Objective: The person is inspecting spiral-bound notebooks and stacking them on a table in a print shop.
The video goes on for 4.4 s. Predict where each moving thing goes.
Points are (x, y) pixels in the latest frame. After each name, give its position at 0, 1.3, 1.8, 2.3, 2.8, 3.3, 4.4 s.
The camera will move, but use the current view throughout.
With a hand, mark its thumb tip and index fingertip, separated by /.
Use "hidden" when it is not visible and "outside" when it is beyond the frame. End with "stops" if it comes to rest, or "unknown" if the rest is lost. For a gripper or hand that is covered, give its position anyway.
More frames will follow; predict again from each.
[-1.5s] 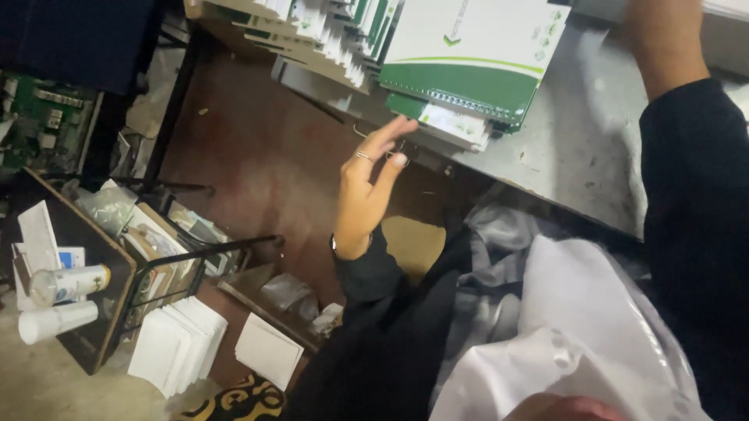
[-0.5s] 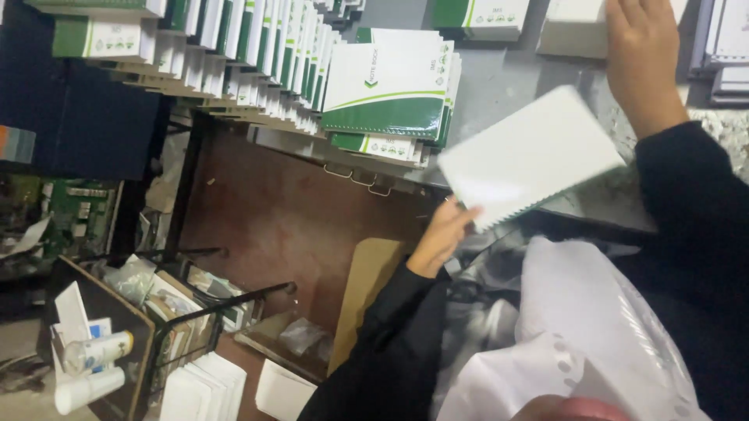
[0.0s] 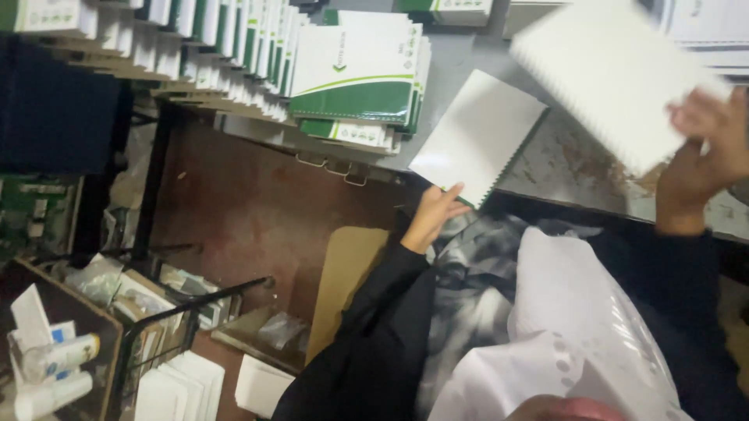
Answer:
green and white notebook front cover: (480, 137) (479, 120) stops
white punched back cover: (620, 76) (603, 164) (588, 159) (614, 158) stops
stack of punched notebook pages: (714, 18) outside outside (577, 152) (480, 191) (561, 198) (615, 172)
left hand: (461, 183)/(458, 187) (542, 201)/(553, 171) (542, 203)/(546, 169) (471, 161)/(525, 140) (447, 209)/(446, 186) (496, 202)/(497, 182) (521, 156)/(525, 132)
right hand: (688, 99)/(673, 122) (669, 50)/(675, 46) (703, 100)/(712, 91) (582, 201)/(589, 183) (554, 237)/(555, 234) (620, 211)/(633, 187) (659, 194)/(672, 172)

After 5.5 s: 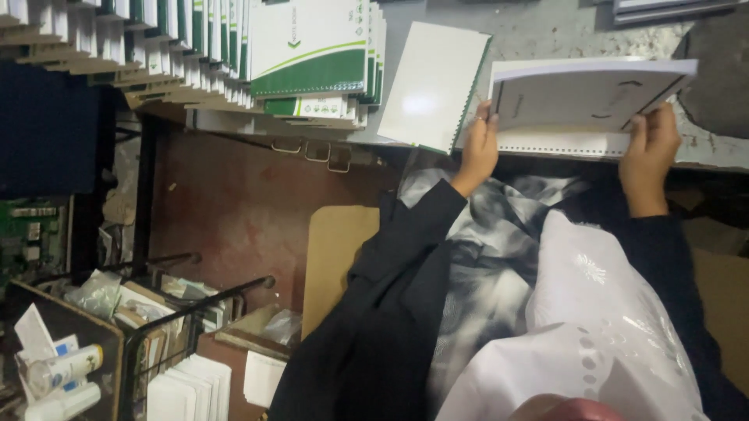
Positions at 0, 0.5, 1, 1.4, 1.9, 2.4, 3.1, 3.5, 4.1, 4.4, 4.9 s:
stack of punched notebook pages: (585, 96) (585, 99) (584, 96) (585, 99) (582, 107) (580, 110) (568, 101) stops
right hand: (641, 117)/(638, 119) (638, 118)/(635, 124) (635, 119)/(631, 126) (636, 123)/(633, 122) (637, 125)/(635, 123) (637, 127)/(633, 126) (624, 127)/(638, 109) (626, 126)/(639, 108) (644, 123)/(648, 109) (644, 127)/(648, 109) (641, 132)/(643, 113)

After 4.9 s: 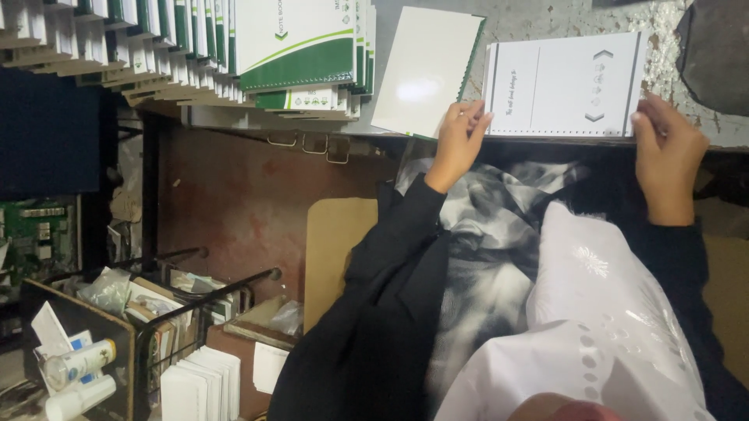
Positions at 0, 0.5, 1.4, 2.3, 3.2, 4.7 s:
green and white notebook front cover: (428, 72) (428, 72) (428, 72) (418, 72) (517, 146) (565, 82)
left hand: (489, 116)/(483, 101) (493, 139)/(482, 114) (490, 139)/(482, 116) (404, 139)/(413, 103) (428, 154)/(424, 137) (492, 105)/(480, 85)
right hand: (639, 118)/(642, 97) (616, 143)/(633, 112) (611, 140)/(630, 115) (667, 131)/(679, 103) (575, 159)/(584, 136) (622, 106)/(638, 90)

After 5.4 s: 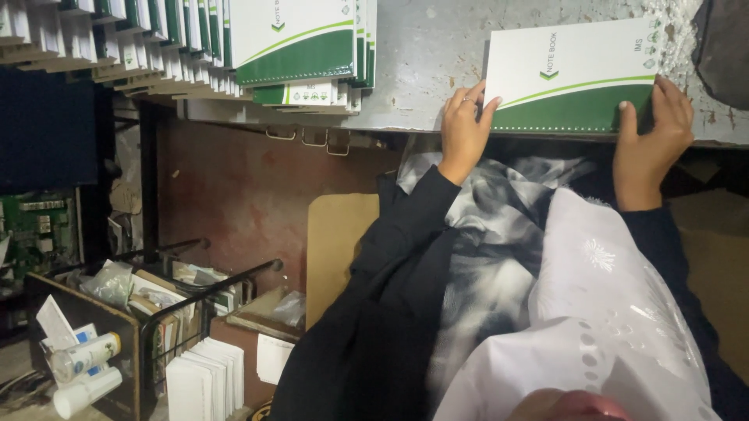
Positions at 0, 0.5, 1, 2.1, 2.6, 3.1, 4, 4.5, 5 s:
green and white notebook front cover: (570, 77) (570, 78) (570, 76) (558, 134) (580, 113) (566, 117) (391, 66) (262, 49) (279, 41)
stack of punched notebook pages: hidden hidden hidden hidden (577, 100) (558, 104) hidden hidden hidden
left hand: (497, 100)/(486, 82) (497, 101)/(488, 83) (480, 120)/(451, 90) (484, 157)/(478, 140) (471, 122)/(468, 104) (474, 115)/(471, 96) (288, 101)/(283, 74) (235, 96)/(248, 92) (255, 91)/(263, 99)
right hand: (631, 101)/(650, 81) (629, 103)/(652, 83) (671, 109)/(699, 88) (614, 167)/(641, 144) (622, 127)/(637, 129) (593, 140)/(609, 49) (444, 75)/(434, 68) (282, 38)/(286, 35) (330, 24)/(341, 49)

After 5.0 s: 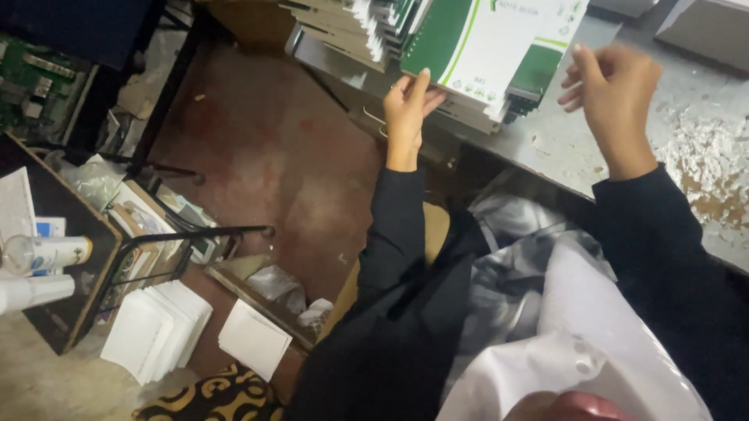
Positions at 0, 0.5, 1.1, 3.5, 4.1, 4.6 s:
green and white notebook front cover: (482, 35) (480, 40) (484, 34) (506, 23) stops
green and white notebook front cover: hidden hidden hidden outside (668, 165) (641, 148)
left hand: (426, 72)/(424, 82) (428, 71)/(429, 78) (430, 69)/(431, 72) (521, 130)/(512, 70) (562, 181)/(561, 164) (562, 192)/(556, 180)
right hand: (572, 47)/(562, 76) (560, 56)/(555, 79) (553, 61)/(549, 72) (723, 58)/(689, 51) outside outside

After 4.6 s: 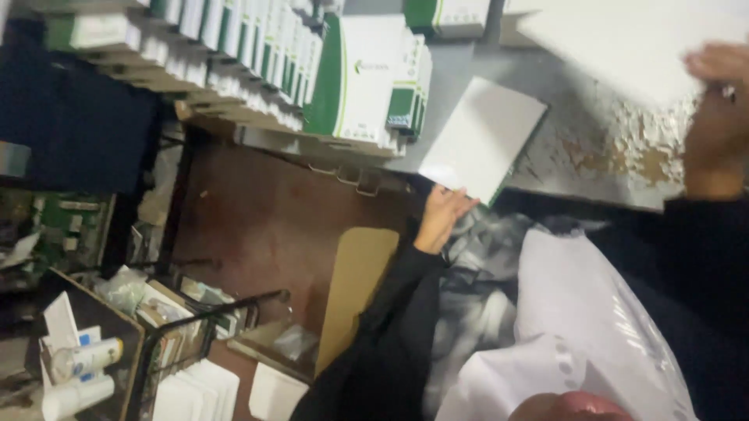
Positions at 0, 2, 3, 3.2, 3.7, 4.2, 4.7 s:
white punched back cover: (638, 41) (629, 171) stops
stack of punched notebook pages: hidden (742, 77) (498, 187) (557, 186) (597, 166) (616, 166) (617, 173)
left hand: (463, 189)/(459, 180) (561, 196)/(562, 155) (449, 185)/(451, 168) (466, 192)/(475, 179) (518, 170)/(516, 149) (531, 163)/(530, 141) (535, 160)/(548, 146)
right hand: (694, 53)/(695, 73) outside (647, 187)/(614, 195) (667, 195)/(597, 164) (655, 193)/(667, 176) (678, 199)/(667, 203) (672, 200)/(665, 204)

